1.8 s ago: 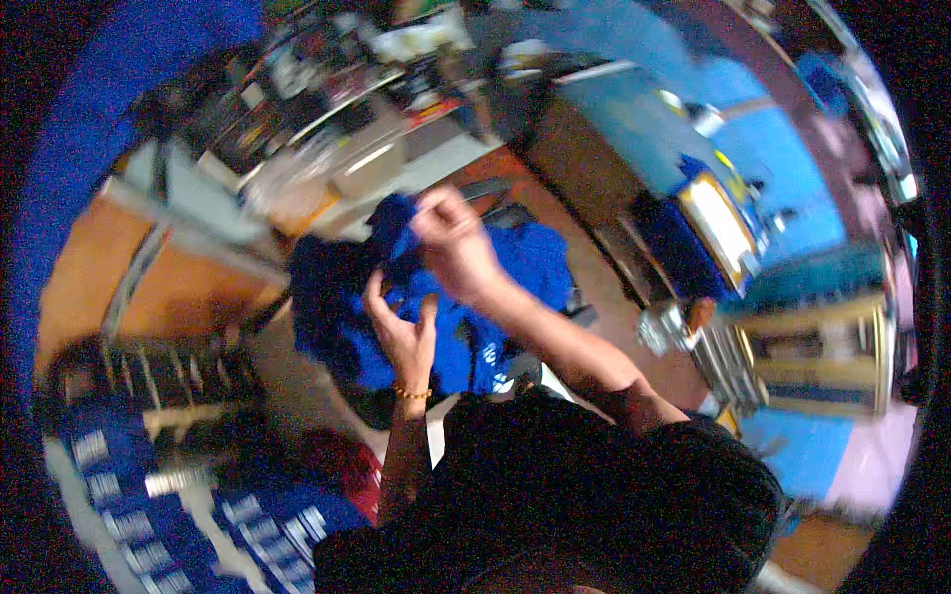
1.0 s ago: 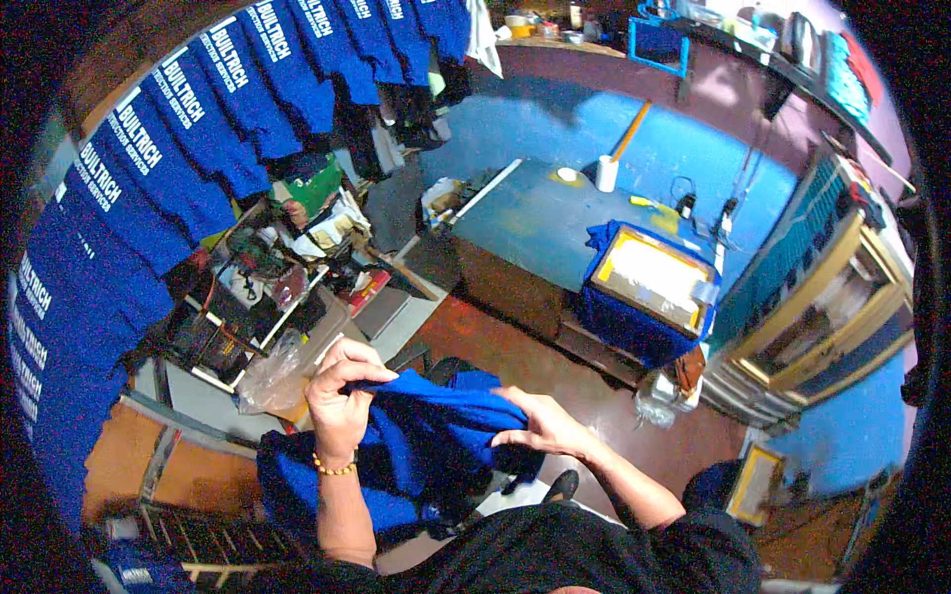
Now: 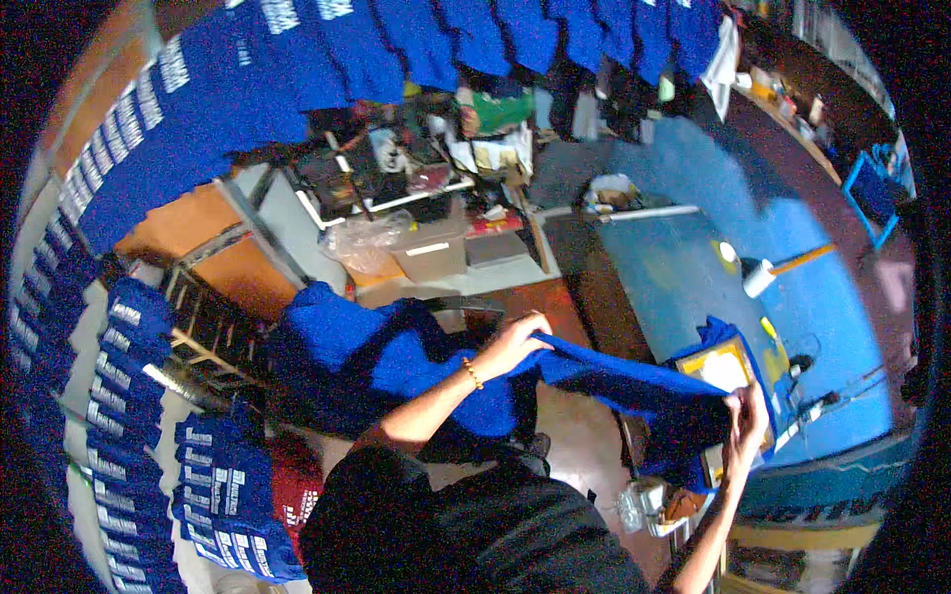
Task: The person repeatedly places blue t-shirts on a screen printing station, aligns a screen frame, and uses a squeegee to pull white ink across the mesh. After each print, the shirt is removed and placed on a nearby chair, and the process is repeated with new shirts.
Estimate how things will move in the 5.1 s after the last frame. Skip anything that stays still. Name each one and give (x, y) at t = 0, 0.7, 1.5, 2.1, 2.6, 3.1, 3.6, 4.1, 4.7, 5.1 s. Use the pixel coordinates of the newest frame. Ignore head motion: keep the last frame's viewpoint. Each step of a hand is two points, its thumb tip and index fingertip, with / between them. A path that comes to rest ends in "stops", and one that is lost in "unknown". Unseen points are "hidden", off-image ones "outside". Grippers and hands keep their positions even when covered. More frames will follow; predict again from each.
blue t-shirt: (639, 398) (602, 314) (666, 227) (655, 185) (680, 180) (655, 201) (658, 189) (667, 240) (658, 267) (662, 271)
left hand: (546, 344)/(543, 336) (524, 277)/(520, 275) (572, 189)/(563, 176) (586, 142)/(585, 136) (626, 118)/(620, 116) (586, 114)/(585, 113) (594, 105)/(592, 102) (665, 183)/(663, 179) (640, 229)/(648, 226) (637, 232)/(648, 228)
right hand: (732, 392)/(736, 399) (711, 311)/(710, 304) (742, 214)/(743, 217) (740, 226)/(744, 223) (766, 251)/(768, 250) (742, 286)/(743, 290) (755, 271)/(763, 289) (734, 291)/(736, 298) (670, 315)/(674, 308) (689, 324)/(698, 318)

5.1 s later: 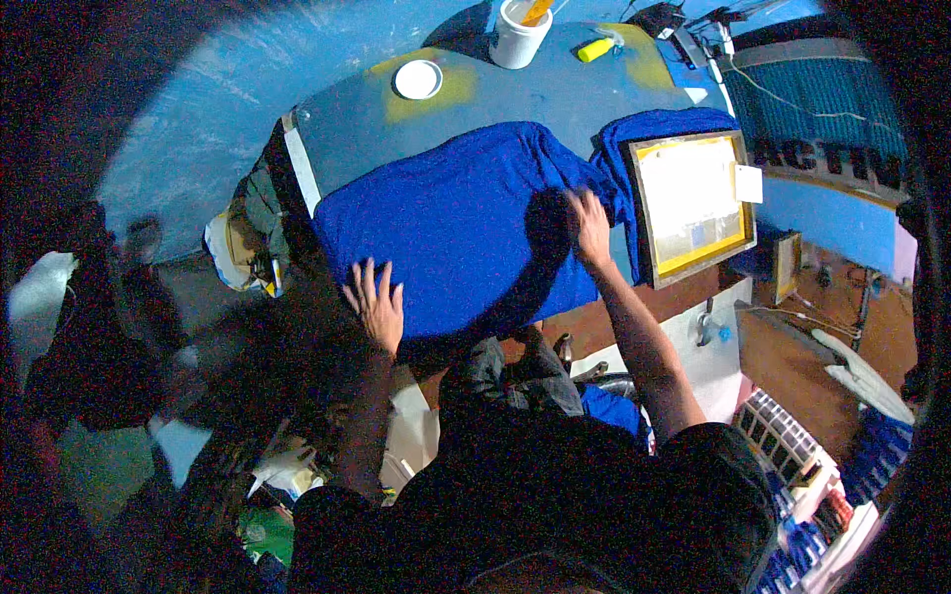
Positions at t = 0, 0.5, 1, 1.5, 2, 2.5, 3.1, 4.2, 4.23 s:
blue t-shirt: (464, 230) (469, 234) (455, 237) (465, 235) (493, 229) stops
left hand: (398, 284)/(386, 262) (401, 226)/(392, 198) (409, 226)/(398, 197) (377, 229)/(357, 206) (463, 215)/(447, 193) (640, 262)/(626, 238) (631, 256)/(618, 236) (622, 259)/(617, 236) (622, 259)/(617, 236)
right hand: (577, 213)/(568, 189) (582, 140)/(581, 133) (551, 147)/(548, 131) (524, 174)/(524, 140) (620, 204)/(601, 185) (757, 197)/(744, 181) (738, 192)/(722, 190) (746, 186)/(732, 188) (747, 186)/(733, 187)

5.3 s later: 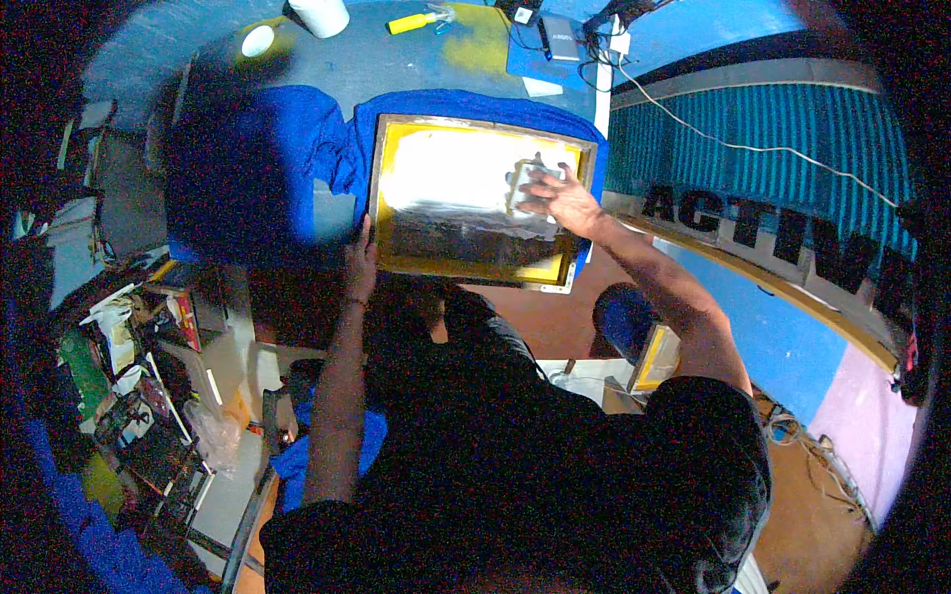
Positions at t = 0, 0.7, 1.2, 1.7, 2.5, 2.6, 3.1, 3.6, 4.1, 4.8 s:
wooden screen printing frame: (478, 202) (479, 202) (481, 203) (470, 200) (244, 201) stops
metal squeegee: (532, 189) (581, 201) (293, 180) stops
left hand: (375, 243)/(367, 215) (376, 242)/(363, 216) (370, 241)/(360, 209) (355, 237)/(348, 201) (197, 247)/(190, 230) stops
right hand: (545, 210)/(523, 207) (594, 218)/(565, 213) (610, 240)/(610, 242) (573, 249)/(581, 233) (317, 236)/(333, 213) (315, 233)/(332, 210) (326, 232)/(342, 212) (323, 229)/(342, 210) (322, 229)/(339, 207) (321, 226)/(335, 207)

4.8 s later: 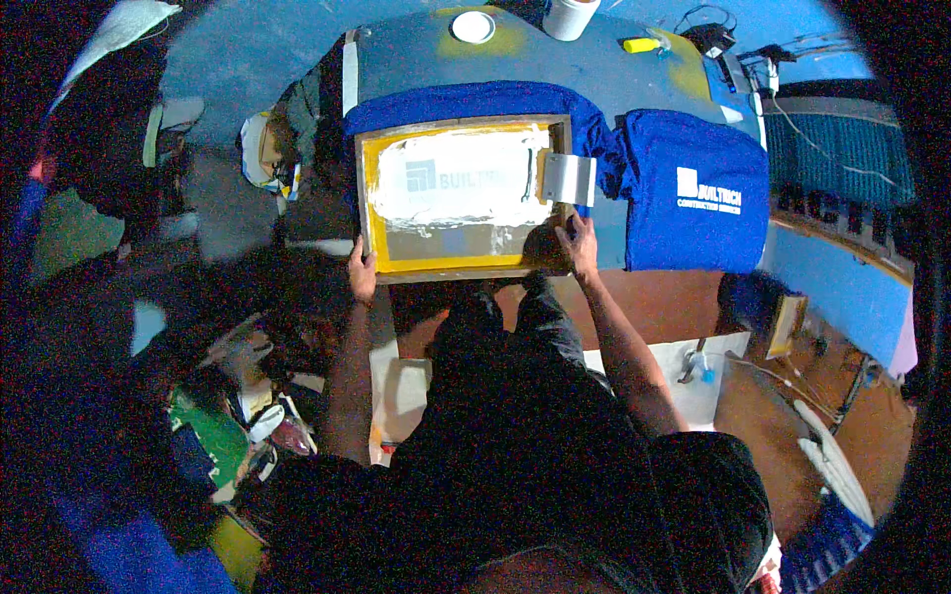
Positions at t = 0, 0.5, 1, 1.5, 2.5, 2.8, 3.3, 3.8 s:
metal squeegee: (569, 178) (566, 179) (534, 173) (531, 162) (399, 181) (422, 182) (527, 177) (400, 179)
right hand: (561, 226)/(572, 208) (596, 181)/(568, 166) (539, 188)/(529, 166) (530, 161)/(541, 144) (409, 188)/(396, 183) (464, 187)/(445, 181) (560, 193)/(538, 189) (419, 168)/(397, 162)

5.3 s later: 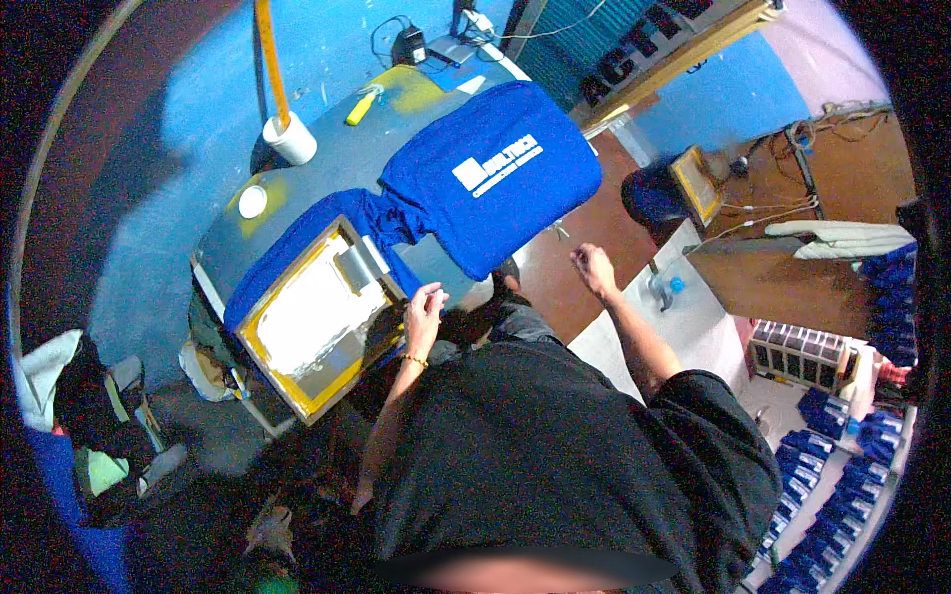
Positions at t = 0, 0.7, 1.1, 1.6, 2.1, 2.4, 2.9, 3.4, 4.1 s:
blue t-shirt: (490, 171) (490, 173) (494, 170) (531, 182) (584, 204) (608, 188) (517, 134) (500, 169) (494, 191)
left hand: (439, 293)/(436, 285) (424, 262)/(416, 272) (426, 250)/(423, 263) (437, 258)/(436, 261) (472, 291)/(458, 284) (452, 287)/(452, 283) (359, 168)/(353, 170) (429, 257)/(425, 255) (452, 268)/(454, 286)
right hand: (572, 255)/(578, 257) (569, 141)/(572, 142) (568, 138)/(569, 136) (601, 125)/(597, 120) (648, 133)/(644, 122) (660, 113)/(662, 107) (579, 31)/(579, 28) (586, 113)/(586, 117) (485, 156)/(476, 152)

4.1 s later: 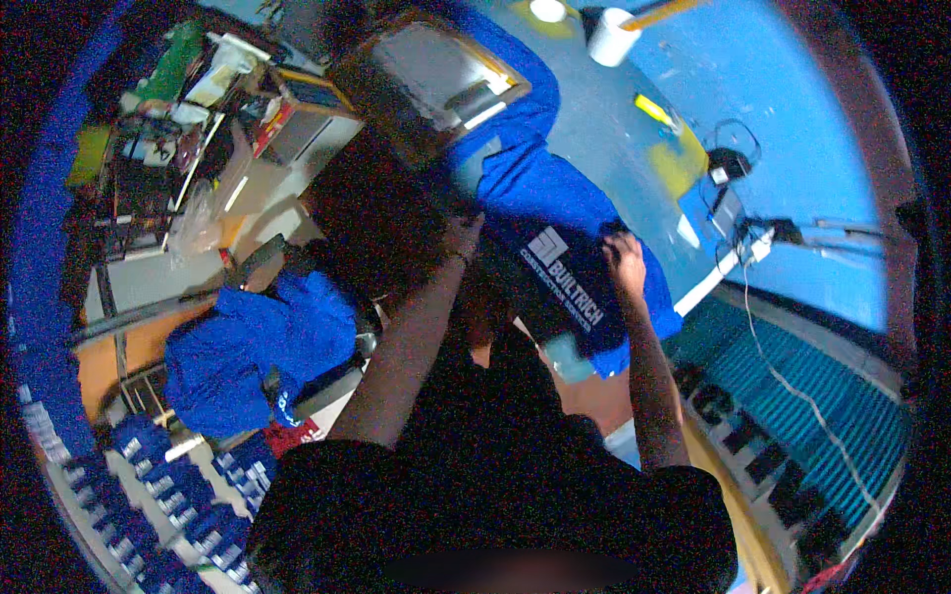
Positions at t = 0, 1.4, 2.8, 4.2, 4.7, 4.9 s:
blue t-shirt: (568, 260) (521, 321) (143, 517) (107, 426) stops
left hand: (483, 216)/(467, 221) (447, 328)/(447, 314) (127, 575)/(128, 573) (106, 448)/(102, 445) stops
right hand: (607, 251)/(612, 240) (558, 245)/(557, 184) (98, 538)/(93, 534) (87, 410)/(84, 407) stops

